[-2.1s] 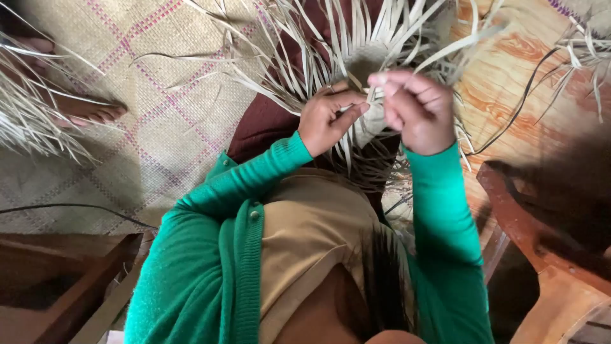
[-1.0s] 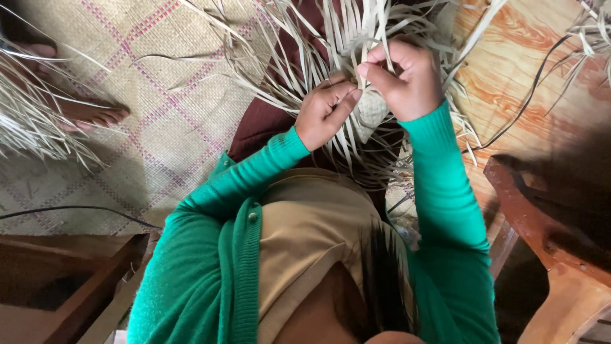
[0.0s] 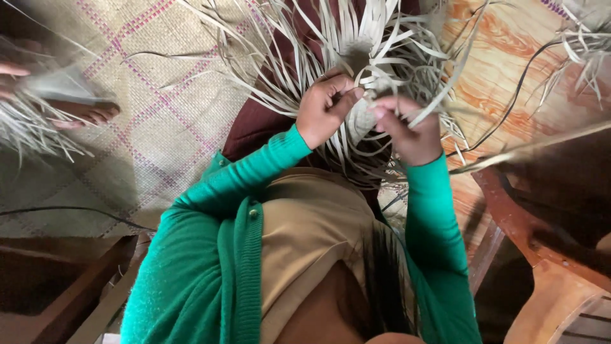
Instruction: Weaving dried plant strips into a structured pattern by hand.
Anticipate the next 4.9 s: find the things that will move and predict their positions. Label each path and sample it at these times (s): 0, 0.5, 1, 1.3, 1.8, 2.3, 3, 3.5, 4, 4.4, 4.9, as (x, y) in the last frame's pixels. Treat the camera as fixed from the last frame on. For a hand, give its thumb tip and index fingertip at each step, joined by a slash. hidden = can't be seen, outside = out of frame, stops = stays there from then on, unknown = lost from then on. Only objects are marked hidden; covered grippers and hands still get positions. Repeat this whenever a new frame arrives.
partly woven basket of pale dried plant strips: (364, 84) (363, 81) (364, 72) (365, 71) (361, 74) (367, 79) (370, 81) (369, 77) (366, 70) (360, 67) (374, 67)
left hand: (360, 91)/(354, 101) (363, 88)/(366, 95) (354, 76)/(357, 83) (361, 82)/(365, 80) (366, 91)/(367, 89) (374, 94)/(371, 100) (372, 99)/(365, 102) (356, 78)/(356, 77) outside (263, 3)/(271, 10) (380, 85)/(379, 88)
right hand: (375, 111)/(372, 108) (406, 77)/(400, 73) (473, 82)/(505, 59) (379, 102)/(386, 89) (385, 89)/(382, 106) (387, 84)/(393, 92) (379, 115)/(413, 90) (342, 140)/(360, 107) (340, 139)/(356, 107) (339, 153)/(351, 109) (327, 159)/(332, 130)

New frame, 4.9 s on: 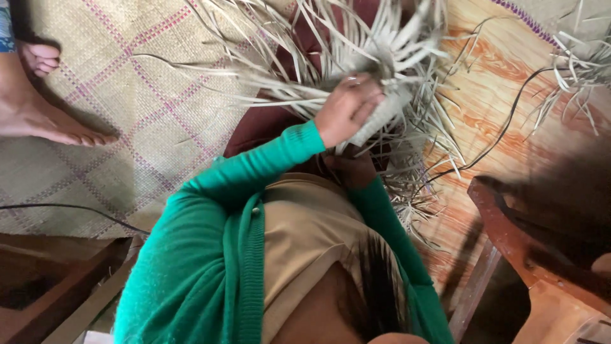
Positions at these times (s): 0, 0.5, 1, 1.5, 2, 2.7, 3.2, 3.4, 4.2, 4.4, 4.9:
partly woven basket of pale dried plant strips: (376, 81) (382, 73) (384, 77) (367, 83) (358, 76) (347, 76) (343, 71) (344, 72) (349, 68) (347, 62) (343, 71)
left hand: (384, 96)/(382, 99) (365, 71)/(371, 80) (362, 88)/(361, 92) (352, 85)/(354, 90) (336, 83)/(335, 96) (341, 83)/(323, 106) (343, 73)/(332, 78) (342, 50)/(352, 37) (355, 59)/(348, 61) (352, 61)/(345, 58) (292, 46)/(293, 29)
right hand: (328, 168)/(334, 140) (369, 147)/(370, 131) (405, 116)/(425, 100) (356, 97)/(353, 83) (338, 103)/(333, 98) (341, 100)/(340, 97) (349, 72)/(349, 73) (353, 79)/(348, 72) (360, 75)/(356, 76) stops

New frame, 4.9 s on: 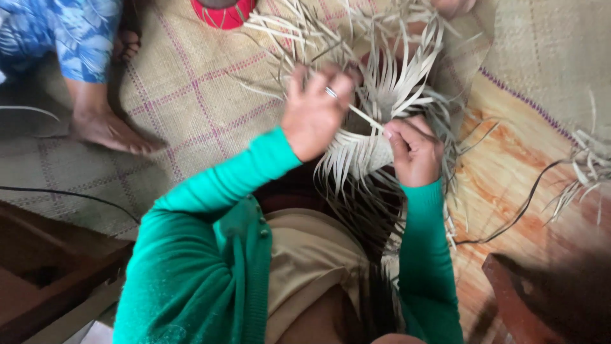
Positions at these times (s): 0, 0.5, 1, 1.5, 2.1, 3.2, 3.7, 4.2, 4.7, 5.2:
left hand: (341, 100)/(345, 88) (276, 83)/(283, 68) (378, 115)/(368, 116) (367, 125)/(359, 126) (366, 140)/(364, 137) (364, 133)/(362, 134) (367, 137)/(368, 138) (369, 132)/(369, 139) (374, 142)/(371, 141) (376, 133)/(373, 137)
right hand: (388, 132)/(385, 132) (401, 134)/(396, 122) (392, 138)/(383, 128) (375, 148)/(383, 133) (431, 140)/(428, 140) (369, 143)/(372, 144) (371, 138)/(376, 138) (364, 146)/(363, 149) (379, 133)/(377, 130) (381, 127)/(387, 117)

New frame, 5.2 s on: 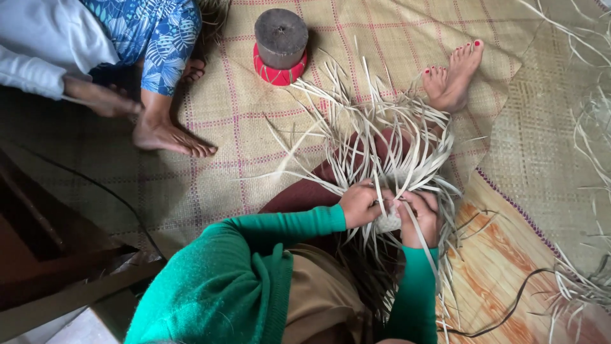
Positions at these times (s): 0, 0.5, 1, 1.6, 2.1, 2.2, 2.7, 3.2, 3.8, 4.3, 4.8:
partly woven basket of pale dried plant strips: (393, 194) (393, 200) (392, 205) (401, 209) (399, 208) (398, 208) (401, 201) (397, 207) stops
left hand: (392, 205)/(389, 208) (388, 203)/(387, 206) (392, 217)/(383, 216) (395, 220)/(392, 216) (387, 212)/(385, 215) (393, 214)/(389, 217) (398, 200)/(385, 207) (395, 215)/(391, 209) (401, 211)/(399, 205) (418, 181)/(423, 170) unknown
right hand: (396, 202)/(402, 195) (385, 216)/(388, 219) (395, 226)/(392, 226) (404, 213)/(408, 207) (409, 214)/(403, 219) (397, 221)/(395, 221) (378, 240)/(371, 242) (403, 246)/(400, 236) (406, 213)/(414, 205) (393, 221)/(396, 216) (414, 217)/(423, 206)

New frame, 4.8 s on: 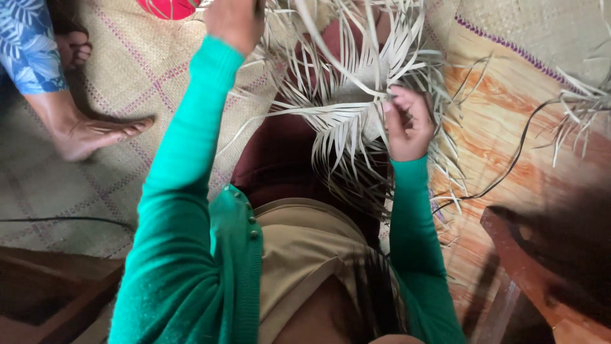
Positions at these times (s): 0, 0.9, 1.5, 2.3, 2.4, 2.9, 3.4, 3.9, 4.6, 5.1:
right hand: (386, 108)/(393, 91) (373, 127)/(380, 108) (356, 120)/(340, 118) (352, 123)/(354, 114) (350, 124)/(354, 116) (351, 131)/(348, 132) (363, 115)/(358, 113) (367, 114)/(366, 109) (364, 117)/(354, 119) (362, 111)/(364, 104)

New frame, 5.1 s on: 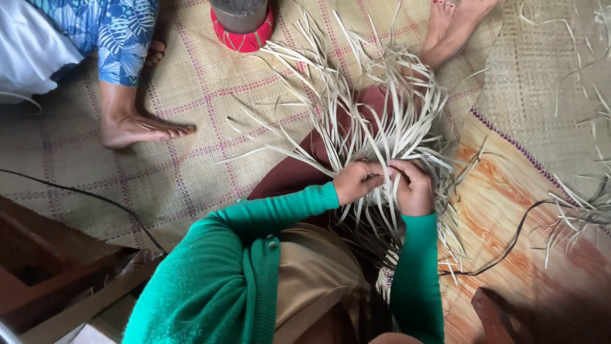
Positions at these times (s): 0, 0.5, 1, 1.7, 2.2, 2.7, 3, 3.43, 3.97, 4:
left hand: (385, 178)/(383, 186) (380, 175)/(386, 176) (384, 180)/(389, 177) (382, 176)/(386, 172) (382, 177)/(385, 174) (385, 172)/(386, 172) (392, 170)/(388, 173) (395, 169)/(390, 177) (363, 176)/(364, 173) (356, 172)/(359, 173)
right hand: (389, 169)/(392, 164) (385, 189)/(384, 188) (394, 171)/(390, 173) (407, 174)/(410, 173) (369, 185)/(386, 177) (570, 199)/(562, 200) (440, 184)/(461, 175) (401, 182)/(406, 181) (331, 210)/(336, 201) (342, 206)/(347, 200)

